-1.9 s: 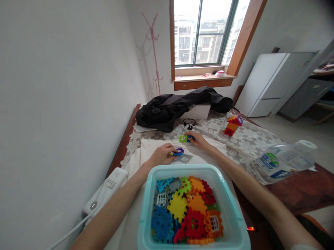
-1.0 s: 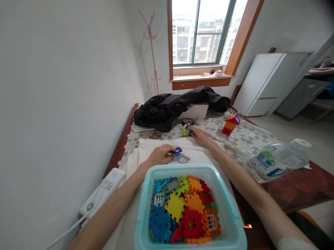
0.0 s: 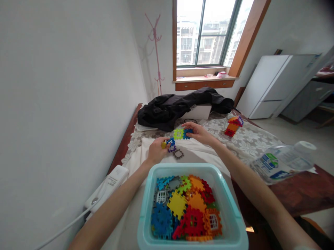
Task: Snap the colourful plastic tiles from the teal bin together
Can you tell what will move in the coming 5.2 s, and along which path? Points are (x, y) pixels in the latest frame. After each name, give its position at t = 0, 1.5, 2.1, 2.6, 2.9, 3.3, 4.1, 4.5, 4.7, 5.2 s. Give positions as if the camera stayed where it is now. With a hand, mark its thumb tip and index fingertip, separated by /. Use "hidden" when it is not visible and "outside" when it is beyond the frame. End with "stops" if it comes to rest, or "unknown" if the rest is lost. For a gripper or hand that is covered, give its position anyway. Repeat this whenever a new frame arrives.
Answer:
joined green and blue window tiles: (183, 134) (169, 141) (167, 142) (168, 143) (169, 147) stops
blue window tile: (171, 142) (175, 150) (184, 142) (183, 140) (183, 139) (184, 140) (180, 147) stops
solid yellow tile: (164, 144) hidden (178, 139) (173, 135) stops
purple window tile: (172, 149) hidden (170, 141) stops
left hand: (170, 144)/(170, 140) (168, 142)/(167, 138) (167, 142)/(168, 138) (169, 143)/(169, 140) (172, 145)/(172, 142) (171, 149)/(175, 146) stops
right hand: (186, 135)/(181, 127) (173, 152)/(173, 146) (182, 141)/(181, 135) (181, 140)/(182, 138) (182, 139)/(181, 139) (181, 141)/(181, 137) (179, 149)/(178, 147) stops

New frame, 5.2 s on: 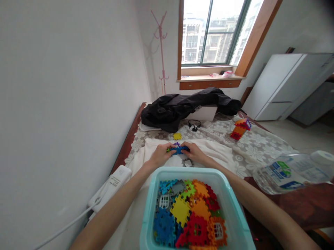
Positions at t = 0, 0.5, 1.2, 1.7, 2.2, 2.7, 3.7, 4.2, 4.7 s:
grey window tile: (188, 163) (188, 163) (189, 160) (189, 147) (189, 143) (186, 145) (186, 150) stops
right hand: (182, 151)/(180, 150) (181, 151)/(179, 149) (189, 163)/(189, 160) (189, 149)/(189, 147) (188, 147)/(185, 146) (183, 149)/(184, 145) (186, 153)/(183, 154) (183, 155)/(180, 155) (181, 144)/(179, 143)

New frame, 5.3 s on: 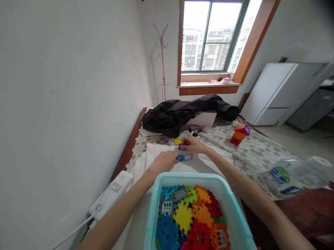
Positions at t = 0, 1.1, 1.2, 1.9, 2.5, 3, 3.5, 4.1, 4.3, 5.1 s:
joined green and blue window tiles: hidden hidden hidden (169, 150) (171, 150) (171, 151) (172, 151) (174, 151) (174, 151) (177, 152)
blue window tile: (181, 158) (181, 157) (181, 157) (182, 150) (183, 149) (183, 150) (182, 150) (179, 150) (179, 151) (183, 152)
solid yellow tile: (178, 141) (178, 141) (178, 141) (178, 141) (178, 141) (178, 141) (178, 140) (187, 153) (187, 155) (190, 153)
purple window tile: (184, 146) (196, 154) (196, 154) (200, 149) (199, 148) (195, 150) (198, 150) hidden hidden hidden
grey window tile: (188, 157) (188, 157) (188, 156) (191, 150) (191, 149) (190, 150) (191, 150) hidden hidden hidden
left hand: (179, 161)/(177, 160) (179, 160)/(178, 160) (179, 161)/(178, 158) (165, 152)/(166, 152) (164, 150)/(168, 146) (172, 158)/(171, 146) (176, 157)/(174, 145) (176, 155)/(177, 146) (177, 156)/(179, 146) (180, 157)/(182, 148)
right hand: (182, 147)/(182, 145) (192, 157)/(191, 156) (192, 157)/(191, 154) (196, 149)/(195, 148) (199, 148)/(195, 144) (192, 154)/(190, 144) (179, 144)/(178, 139) (186, 159)/(182, 148) (185, 161)/(181, 149) (187, 157)/(184, 148)

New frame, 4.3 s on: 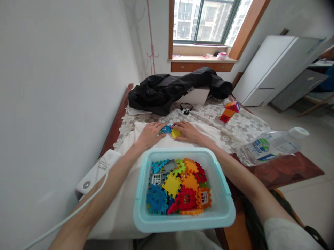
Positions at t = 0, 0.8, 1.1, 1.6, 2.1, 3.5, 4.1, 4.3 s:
joined green and blue window tiles: (162, 130) (166, 131) (165, 127) (175, 117) (170, 125) hidden hidden hidden
solid yellow tile: (175, 133) (178, 130) (184, 127) (195, 118) (193, 138) (175, 171) hidden hidden
grey window tile: hidden hidden hidden hidden (190, 147) (187, 172) (175, 179) (179, 176)
left hand: (165, 134)/(167, 125) (169, 135)/(171, 127) (172, 130)/(172, 122) (179, 130)/(175, 100) (183, 141)/(172, 104) (194, 192)/(188, 154) (182, 195)/(183, 170) (184, 184)/(183, 166)
right hand: (174, 139)/(170, 128) (176, 135)/(172, 126) (179, 132)/(176, 122) (187, 135)/(180, 104) (177, 160)/(177, 125) (186, 200)/(184, 173) (192, 221)/(184, 179) (194, 222)/(182, 181)

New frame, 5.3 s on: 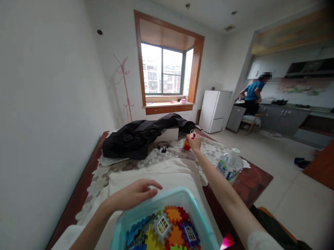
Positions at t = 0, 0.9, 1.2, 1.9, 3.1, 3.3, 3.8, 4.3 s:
orange and red tile house: (189, 141) (172, 151) (155, 169) (150, 172) (141, 173) (150, 170) (148, 173) (149, 174)
left hand: (160, 189)/(161, 191) (151, 174)/(150, 171) (153, 184)/(151, 170) (152, 178)/(147, 168) (137, 169)/(137, 162) (138, 174)/(138, 161) (143, 179)/(147, 170) (147, 182)/(150, 173)
right hand: (188, 136)/(191, 135) (170, 142)/(171, 141) (158, 155)/(154, 154) (151, 177)/(151, 162) (160, 159)/(160, 161) (156, 164)/(156, 163) (151, 172)/(152, 170) (152, 175)/(150, 173)

